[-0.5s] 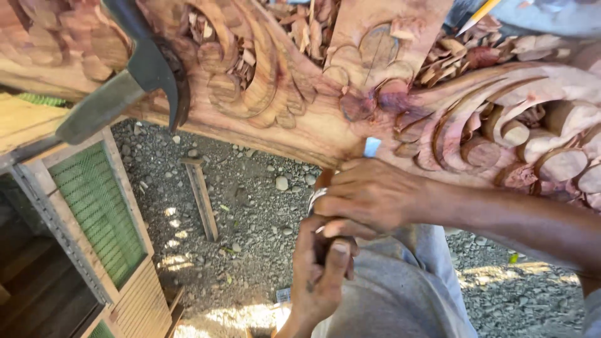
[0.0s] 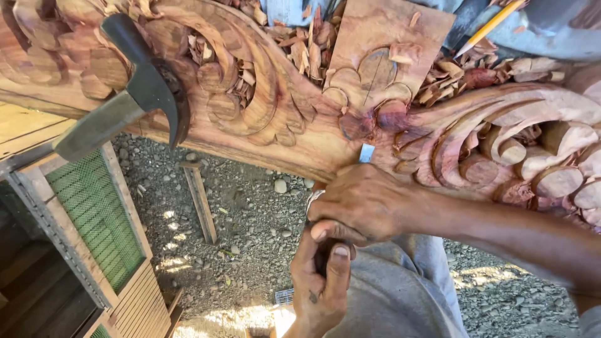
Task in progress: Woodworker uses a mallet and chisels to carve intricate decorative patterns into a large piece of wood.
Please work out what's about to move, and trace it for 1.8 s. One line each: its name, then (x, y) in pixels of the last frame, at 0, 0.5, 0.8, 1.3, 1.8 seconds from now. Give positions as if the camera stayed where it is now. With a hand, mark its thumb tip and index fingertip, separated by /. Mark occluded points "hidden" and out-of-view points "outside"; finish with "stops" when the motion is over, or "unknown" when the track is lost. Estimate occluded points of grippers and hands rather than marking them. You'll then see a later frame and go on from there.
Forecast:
steel chisel with dark handle: (366, 155) (370, 161) (381, 144) (357, 168) (364, 167)
left hand: (340, 253)/(342, 239) (341, 248)/(342, 235) (339, 242)/(340, 226) (321, 254)/(325, 248) (326, 257)/(328, 253)
right hand: (319, 243)/(326, 225) (318, 242)/(334, 224) (323, 223)/(333, 212) (309, 253)/(318, 228) (311, 253)/(324, 230)

